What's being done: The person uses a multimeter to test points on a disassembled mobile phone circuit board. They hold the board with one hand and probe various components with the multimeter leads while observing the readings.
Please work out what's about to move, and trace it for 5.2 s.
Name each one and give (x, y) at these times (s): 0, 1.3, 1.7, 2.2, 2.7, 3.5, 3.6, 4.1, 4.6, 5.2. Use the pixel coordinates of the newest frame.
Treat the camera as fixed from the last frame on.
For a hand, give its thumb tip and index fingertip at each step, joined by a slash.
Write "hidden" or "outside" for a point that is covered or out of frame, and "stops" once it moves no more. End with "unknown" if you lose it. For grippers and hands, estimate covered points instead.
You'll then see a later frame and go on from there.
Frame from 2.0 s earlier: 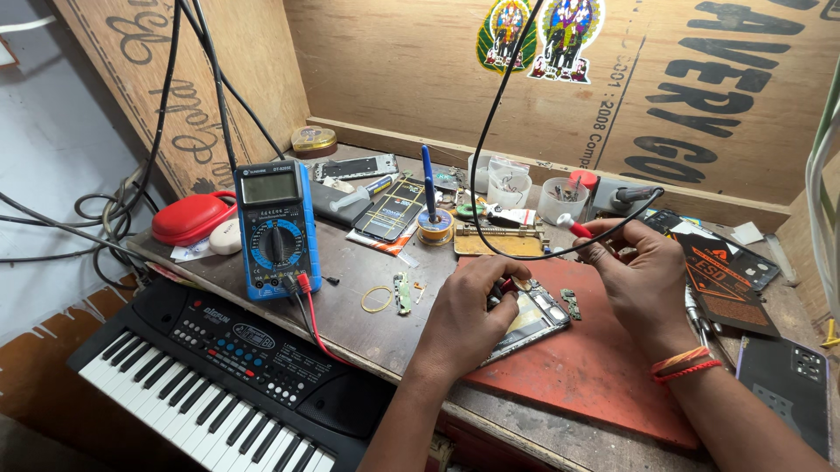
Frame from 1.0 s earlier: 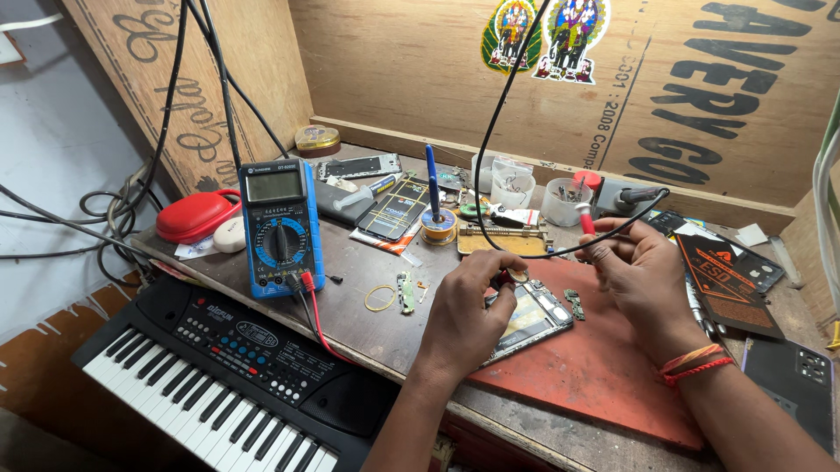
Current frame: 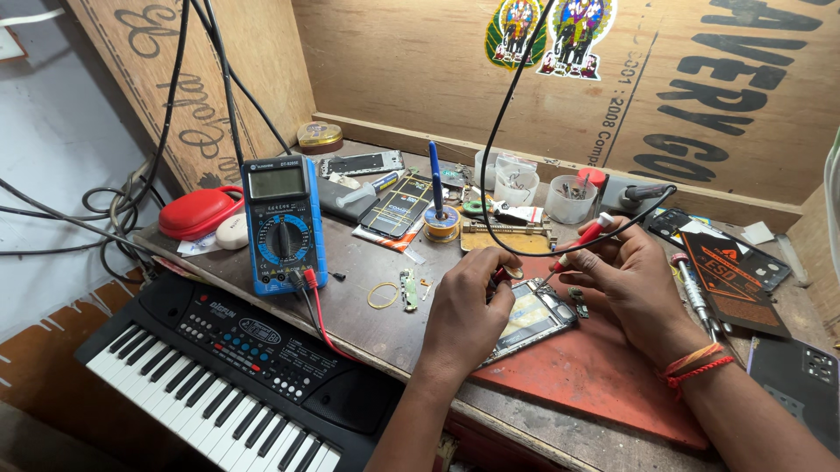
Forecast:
red precision screwdriver: (577, 244) (576, 251) (576, 251) (575, 252) (572, 254) (583, 240) (584, 245) (606, 246) (588, 236) (585, 237)
right hand: (577, 251)/(581, 240) (575, 252)/(574, 238) (573, 253)/(576, 241) (570, 256)/(572, 242) (567, 258)/(569, 242) (584, 250)/(575, 237) (578, 258)/(573, 242) (598, 251)/(595, 233) (585, 240)/(597, 217) (583, 243)/(605, 204)

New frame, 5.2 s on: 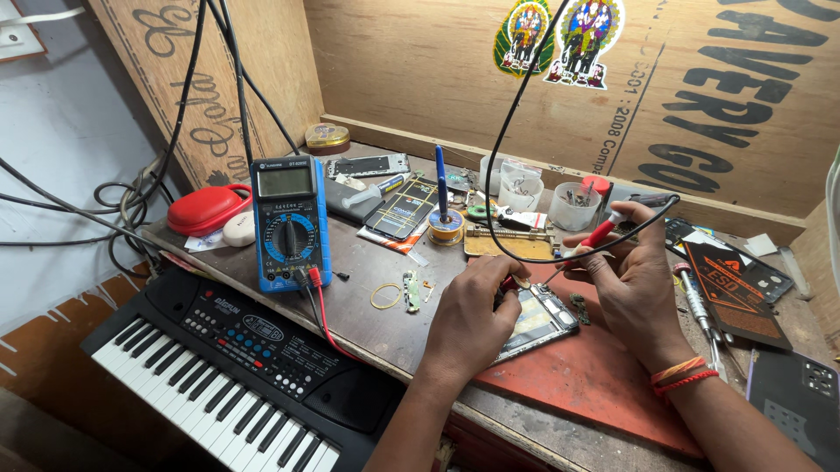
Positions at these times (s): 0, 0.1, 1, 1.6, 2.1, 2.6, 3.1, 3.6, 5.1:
red precision screwdriver: (588, 244) (588, 243) (585, 246) (550, 245) (571, 236) (565, 240) (556, 237) (574, 230) (570, 234)
small red spool of copper wire: (513, 283) (513, 283) (516, 285) (516, 285) (514, 286) (516, 286) (516, 285) (479, 255) (400, 256)
left hand: (512, 291)/(520, 277) (511, 291)/(521, 277) (512, 293)/(522, 279) (517, 294)/(525, 277) (512, 295)/(515, 281) (516, 296)/(525, 276) (516, 294)/(523, 278) (494, 259)/(491, 241) (480, 292)/(471, 284)
right hand: (585, 250)/(609, 212) (589, 248)/(612, 209) (580, 251)/(609, 210) (541, 258)/(549, 214) (562, 245)/(578, 203) (548, 250)/(565, 208) (551, 249)/(558, 206) (568, 240)/(580, 196) (563, 243)/(577, 200)

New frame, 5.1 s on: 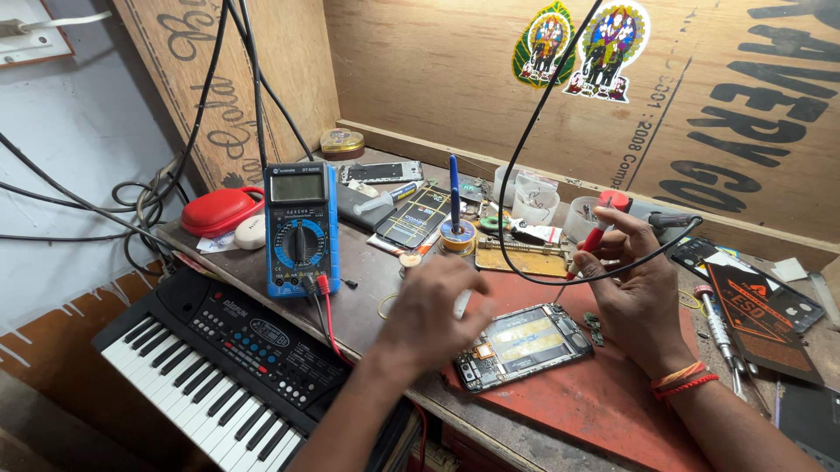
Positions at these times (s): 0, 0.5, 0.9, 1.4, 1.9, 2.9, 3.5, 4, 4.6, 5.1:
left hand: (490, 306)/(481, 297) (543, 357)/(536, 309) (534, 324)/(536, 313) (523, 309)/(530, 304) (527, 311)/(532, 308) (527, 312)/(530, 306) (523, 310)/(527, 305) (520, 309)/(523, 303) stops
right hand: (578, 259)/(594, 215) (575, 262)/(590, 219) (573, 266)/(592, 227) (574, 267)/(596, 228) (583, 259)/(604, 227) (587, 256)/(610, 228) (590, 251)/(609, 222) (575, 254)/(600, 221) stops

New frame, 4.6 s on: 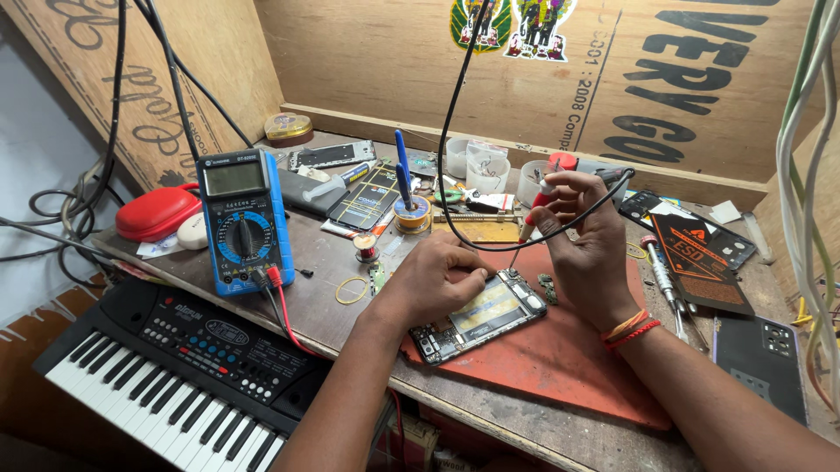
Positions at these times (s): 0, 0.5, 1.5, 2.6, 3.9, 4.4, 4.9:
red precision screwdriver: (535, 212) (530, 215) (534, 215) (538, 219) (538, 224) (532, 248) (528, 246)
right hand: (533, 212)/(548, 183) (530, 213)/(544, 184) (530, 223)/(544, 191) (543, 216)/(552, 189) (530, 235)/(531, 202) (521, 267)/(509, 230) (521, 263)/(509, 228)

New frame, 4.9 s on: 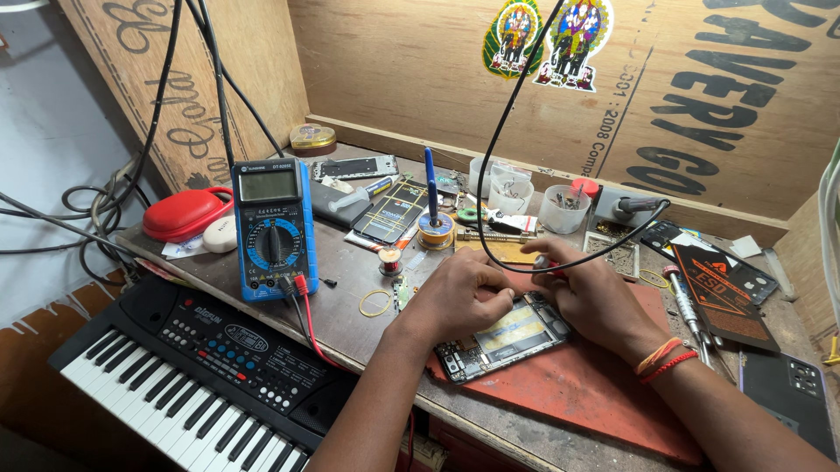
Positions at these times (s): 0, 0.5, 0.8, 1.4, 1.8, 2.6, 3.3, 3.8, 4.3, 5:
red precision screwdriver: (546, 269) (567, 264) (575, 243) (577, 243) (565, 242) (569, 238) (569, 249) stops
right hand: (538, 285)/(528, 249) (555, 275)/(551, 245) (564, 244)/(559, 230) (567, 237)/(588, 201) (557, 250)/(583, 208) (558, 257)/(574, 204) (561, 256)/(575, 215) (564, 258)/(569, 220) (567, 255)/(567, 218) (572, 248)/(578, 215)

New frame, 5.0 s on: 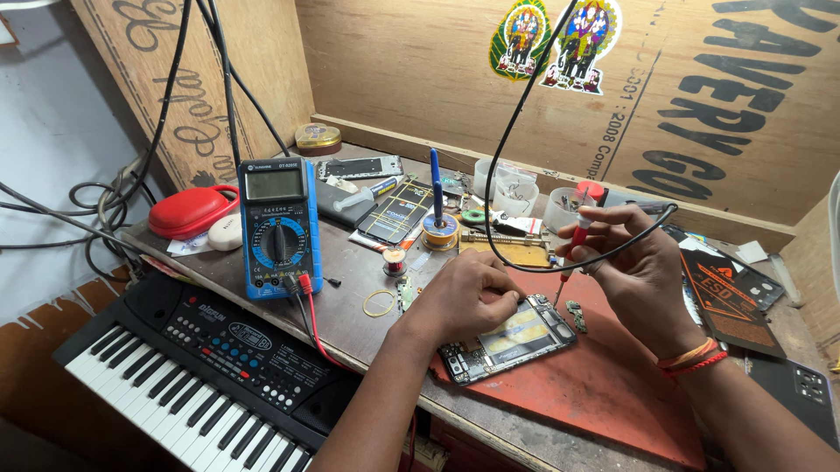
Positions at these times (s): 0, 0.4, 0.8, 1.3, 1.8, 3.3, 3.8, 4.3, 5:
right hand: (577, 251)/(583, 218) (580, 249)/(585, 219) (567, 255)/(576, 222) (567, 254)/(578, 220) (570, 255)/(582, 219) (565, 258)/(573, 215) (570, 254)/(576, 220) (568, 256)/(578, 214) (556, 266)/(566, 216)

